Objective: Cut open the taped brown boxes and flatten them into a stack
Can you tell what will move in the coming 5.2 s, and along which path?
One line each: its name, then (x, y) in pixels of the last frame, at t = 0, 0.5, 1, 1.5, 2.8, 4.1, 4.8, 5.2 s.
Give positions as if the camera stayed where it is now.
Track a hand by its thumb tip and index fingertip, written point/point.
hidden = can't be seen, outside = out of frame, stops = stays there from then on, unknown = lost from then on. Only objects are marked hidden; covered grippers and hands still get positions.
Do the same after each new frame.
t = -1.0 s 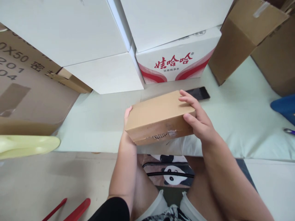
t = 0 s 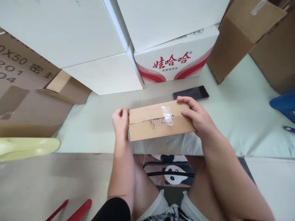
small brown cardboard box: (161, 121) (165, 118) (168, 116) (166, 117) (173, 126) stops
white utility knife: hidden hidden (199, 118) (199, 104) (229, 100) (209, 110) stops
left hand: (126, 109)/(128, 111) (159, 123)/(163, 122) (169, 130)/(173, 119) (168, 133)/(173, 124) (173, 144)/(185, 132) stops
right hand: (181, 110)/(177, 102) (179, 110)/(176, 101) (200, 98)/(201, 96) (199, 101)/(200, 100) (214, 97)/(232, 93) (190, 110)/(191, 111) (191, 112)/(191, 111) (192, 112)/(192, 111)

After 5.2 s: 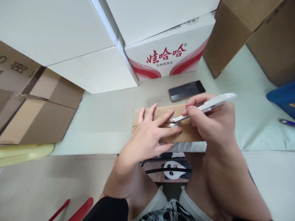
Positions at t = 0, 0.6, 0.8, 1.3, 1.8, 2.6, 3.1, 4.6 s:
white utility knife: (204, 107) (206, 107) (210, 106) (224, 105) (208, 96) hidden hidden hidden
left hand: (170, 144)/(180, 130) (170, 143)/(180, 130) (171, 144)/(180, 130) (171, 144)/(180, 130) (171, 143)/(180, 130) (170, 143)/(180, 130) (171, 134)/(176, 128) (121, 115)/(142, 118)
right hand: (186, 109)/(185, 109) (189, 108)/(189, 106) (193, 106)/(193, 104) (205, 102)/(207, 102) (199, 96)/(199, 101) (186, 120)/(178, 113) (187, 117)/(182, 112) (201, 116)/(209, 133)

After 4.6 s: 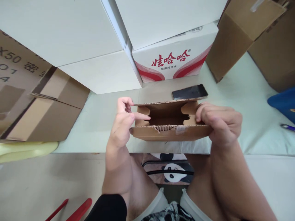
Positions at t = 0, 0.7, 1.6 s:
left hand: (130, 113)/(148, 118) (144, 113)/(154, 121) (145, 118)/(142, 120)
right hand: (205, 116)/(212, 133) (185, 126)/(186, 133) (220, 121)/(207, 128)

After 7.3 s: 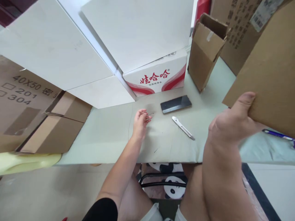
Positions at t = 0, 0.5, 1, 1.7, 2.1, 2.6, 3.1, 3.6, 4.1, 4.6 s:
small brown cardboard box: (270, 77) (242, 63) (226, 54) (203, 50) (202, 51) (205, 52) (213, 55) (209, 83) stops
flattened brown cardboard box: (205, 52) (205, 52) (210, 48) (197, 46) (198, 46) (203, 48) (213, 47) stops
left hand: (147, 113)/(145, 111) (219, 94)/(211, 90) (219, 86)/(210, 93) (204, 72)/(199, 76) (204, 72)/(198, 78) (205, 74)/(203, 80) (212, 76)/(207, 82) (201, 86)/(192, 94) (136, 112)/(139, 124) (114, 121)/(116, 132)

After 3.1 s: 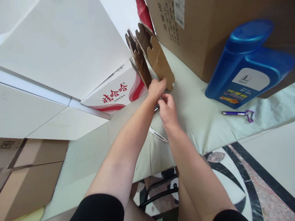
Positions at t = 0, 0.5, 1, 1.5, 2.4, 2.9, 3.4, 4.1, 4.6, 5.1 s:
small brown cardboard box: (158, 60) (101, 111) stops
small brown cardboard box: (29, 189) (29, 189) (29, 189) (29, 189) (29, 189) (34, 190) (34, 200) (110, 159) (116, 156) (117, 154)
left hand: (164, 79)/(165, 85) (155, 93)/(149, 104) (105, 138)/(109, 150) (87, 155)/(91, 166) unknown
right hand: (159, 100)/(160, 97) (160, 100)/(161, 97) (149, 109)/(150, 106) (128, 136)/(132, 132) outside outside outside (91, 173)/(95, 179) (103, 158)/(107, 153) (124, 162)/(110, 162)

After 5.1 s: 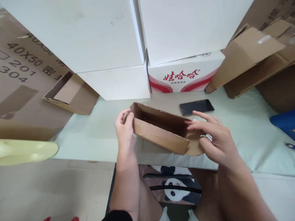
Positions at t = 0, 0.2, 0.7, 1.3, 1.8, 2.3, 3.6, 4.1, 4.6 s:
small brown cardboard box: (164, 129) (165, 127) (165, 128) (165, 129) (165, 128) (164, 127) (155, 132) (169, 145) (166, 137)
left hand: (131, 111)/(131, 111) (128, 118)/(133, 111) (130, 124)/(143, 119) (131, 132)/(145, 117) (142, 122)/(143, 115) (145, 120)/(133, 122) (134, 117)/(134, 114) (133, 125)/(142, 115) (137, 116)/(144, 122)
right hand: (201, 139)/(187, 132) (202, 138)/(189, 129) (197, 134)/(187, 129) (181, 128)/(173, 124) (185, 125)/(174, 125) (180, 128)/(186, 114) (165, 158)/(164, 140) (195, 124)/(180, 123) (192, 122)/(183, 111)

